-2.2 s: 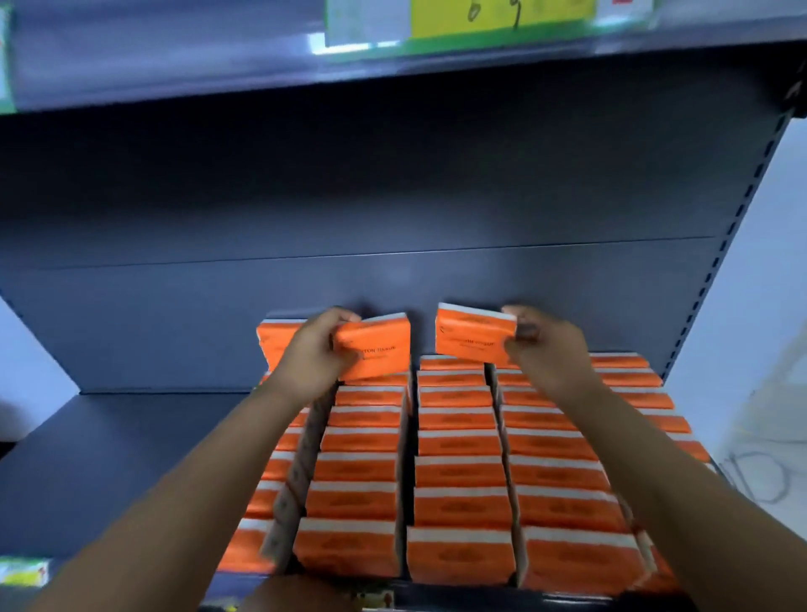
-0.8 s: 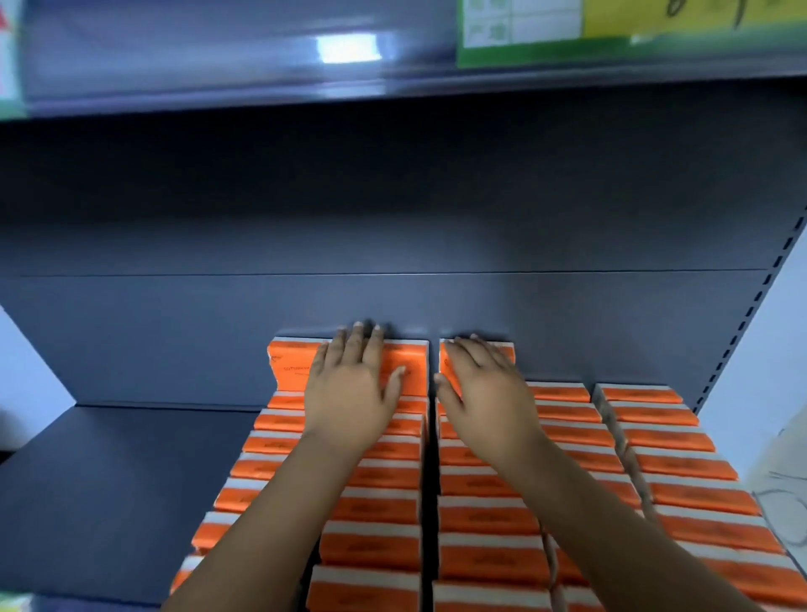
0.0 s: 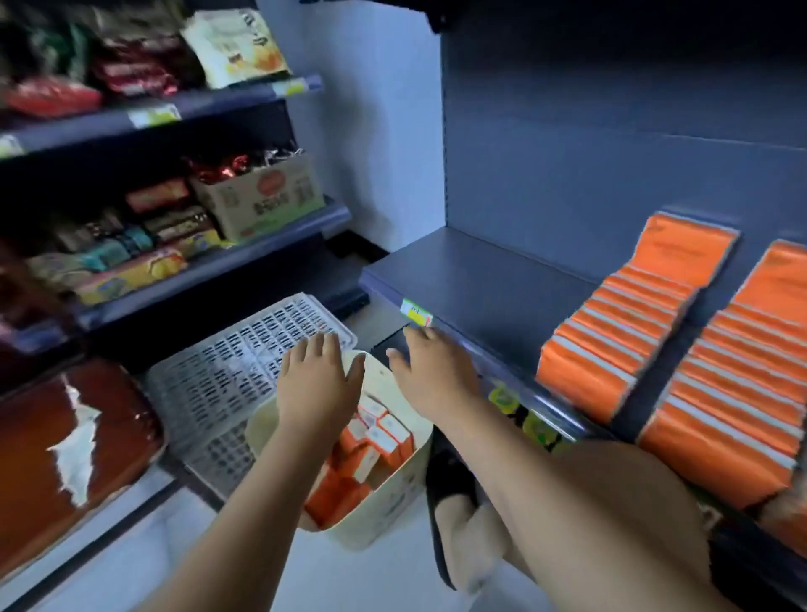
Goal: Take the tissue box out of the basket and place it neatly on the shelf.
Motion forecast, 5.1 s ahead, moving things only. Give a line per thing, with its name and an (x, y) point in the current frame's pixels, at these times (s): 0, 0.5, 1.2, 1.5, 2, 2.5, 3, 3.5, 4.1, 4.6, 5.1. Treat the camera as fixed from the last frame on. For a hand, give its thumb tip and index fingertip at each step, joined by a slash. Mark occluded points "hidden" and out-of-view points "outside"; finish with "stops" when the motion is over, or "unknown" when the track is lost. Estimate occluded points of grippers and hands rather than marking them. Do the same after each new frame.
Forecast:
orange tissue pack: hidden (341, 418) (347, 428) (345, 419) (321, 381) (353, 323) (614, 315) outside outside outside outside
orange tissue pack: hidden (368, 432) (371, 440) (379, 442) (363, 374) (419, 308) (764, 298) outside outside outside outside
left hand: (358, 354)/(330, 347) (331, 407)/(319, 418) (355, 432)/(341, 437) (338, 444)/(336, 429) (318, 381)/(288, 381) (349, 330)/(341, 317) (605, 324)/(579, 303) outside outside outside outside
right hand: (393, 350)/(410, 349) (376, 403)/(387, 403) (370, 444)/(378, 430) (382, 444)/(384, 440) (369, 377)/(368, 371) (434, 318)/(437, 307) (778, 325)/(793, 296) outside outside outside outside

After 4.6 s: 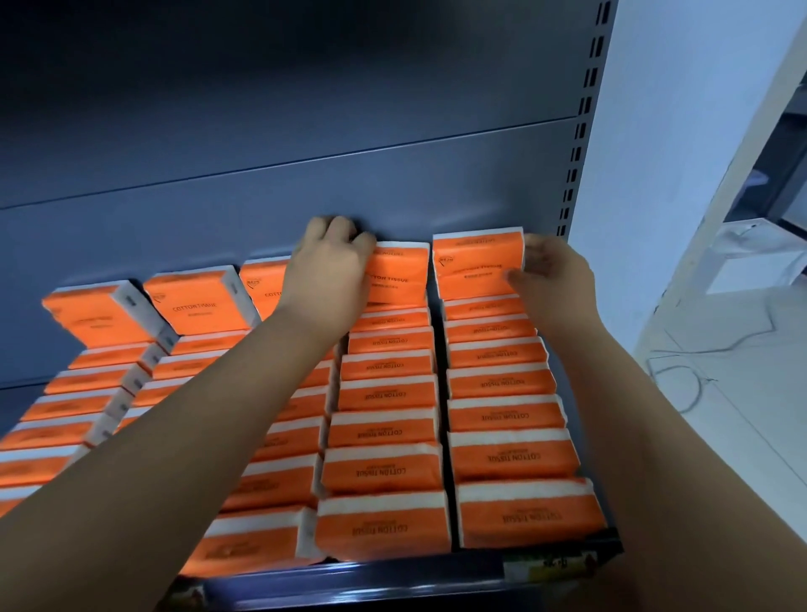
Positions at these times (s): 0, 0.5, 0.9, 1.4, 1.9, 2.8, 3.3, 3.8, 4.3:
left hand: (343, 274)/(357, 247) (354, 276)/(360, 246) (362, 277)/(365, 247) (378, 269)/(356, 243) (229, 364)/(187, 326) outside outside outside outside
right hand: (516, 270)/(511, 244) (517, 264)/(507, 243) (520, 265)/(512, 245) (518, 269)/(519, 251) (299, 360)/(325, 305) outside outside outside outside

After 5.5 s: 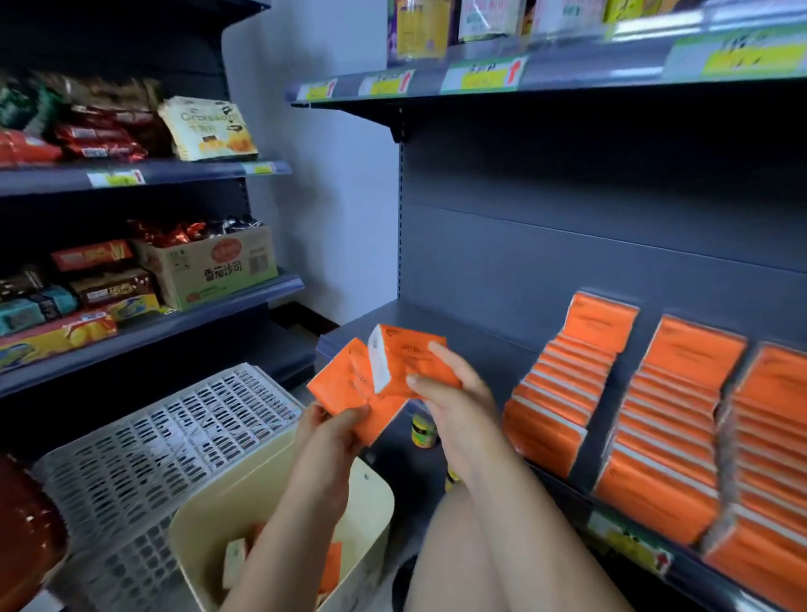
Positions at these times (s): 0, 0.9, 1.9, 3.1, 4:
orange tissue pack: (351, 389) (718, 386) outside outside hidden
orange tissue pack: (411, 361) outside outside outside hidden
left hand: (366, 414)/(357, 396) (698, 383)/(676, 363) outside outside (511, 446)/(455, 410)
right hand: (404, 382)/(421, 347) outside outside outside (562, 444)/(561, 396)

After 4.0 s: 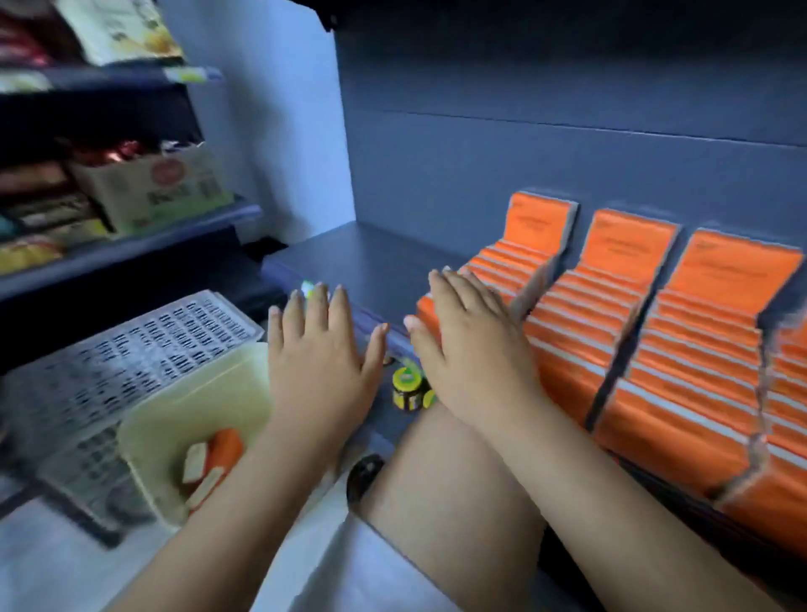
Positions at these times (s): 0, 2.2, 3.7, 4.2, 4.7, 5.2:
orange tissue pack: hidden (210, 464) (555, 221) (616, 240) (619, 238) (624, 238)
orange tissue pack: hidden (238, 477) (680, 267) (731, 257) (718, 260) (717, 259)
left hand: (377, 327)/(332, 298) (207, 458)/(198, 457) (522, 242)/(516, 212) (579, 251)/(578, 222) (578, 249)/(599, 220) (578, 247)/(599, 219)
right hand: (414, 316)/(437, 278) (242, 455)/(248, 453) (689, 270)/(692, 260) (719, 281)/(736, 248) (723, 280)/(732, 249) (714, 281)/(726, 239)

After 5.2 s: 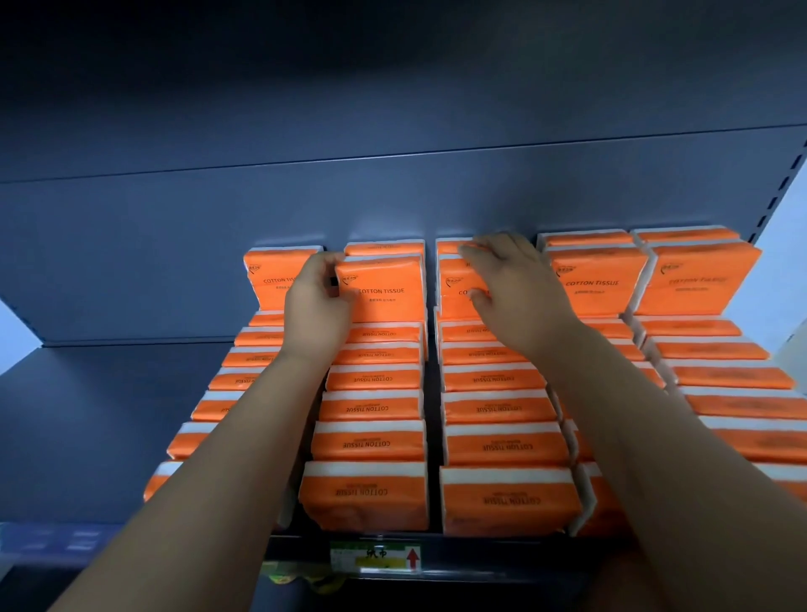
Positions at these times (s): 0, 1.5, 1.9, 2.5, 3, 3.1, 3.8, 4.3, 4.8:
orange tissue pack: outside outside outside outside outside outside outside (159, 365) (167, 295)
orange tissue pack: outside outside outside outside outside outside outside (286, 278) (267, 286)
left hand: (346, 296)/(352, 260) outside outside outside outside outside outside (124, 393)/(100, 366) (145, 323)/(127, 294)
right hand: (478, 289)/(469, 245) outside outside outside outside outside (12, 496)/outside (321, 296)/(301, 254) (296, 282)/(292, 261)

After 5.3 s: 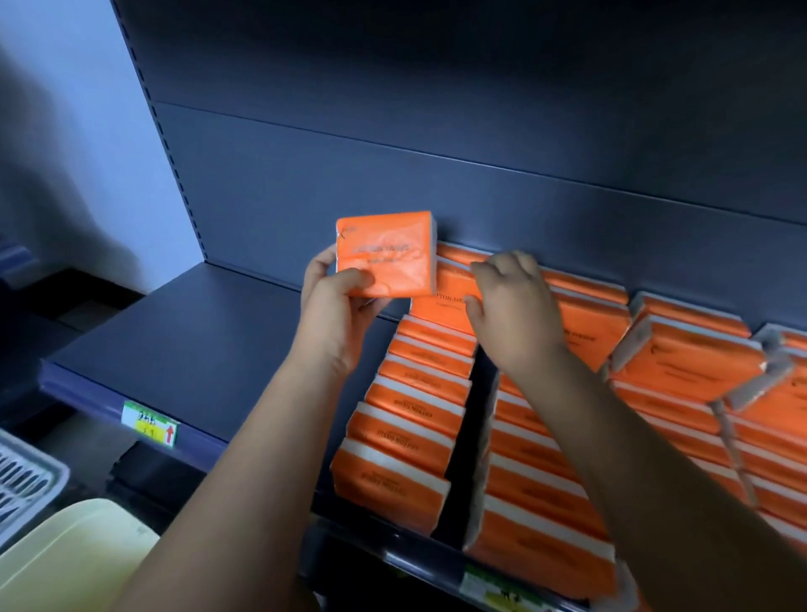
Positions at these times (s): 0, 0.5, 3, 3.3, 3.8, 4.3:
orange tissue pack: (386, 255) (435, 296) hidden hidden hidden (427, 304)
orange tissue pack: (448, 294) (461, 273) stops
orange tissue pack: hidden hidden outside outside outside (14, 597)
left hand: (367, 284)/(359, 249) (406, 297)/(405, 275) outside outside outside outside
right hand: (475, 300)/(482, 275) (479, 312)/(480, 276) outside outside outside outside/(73, 521)

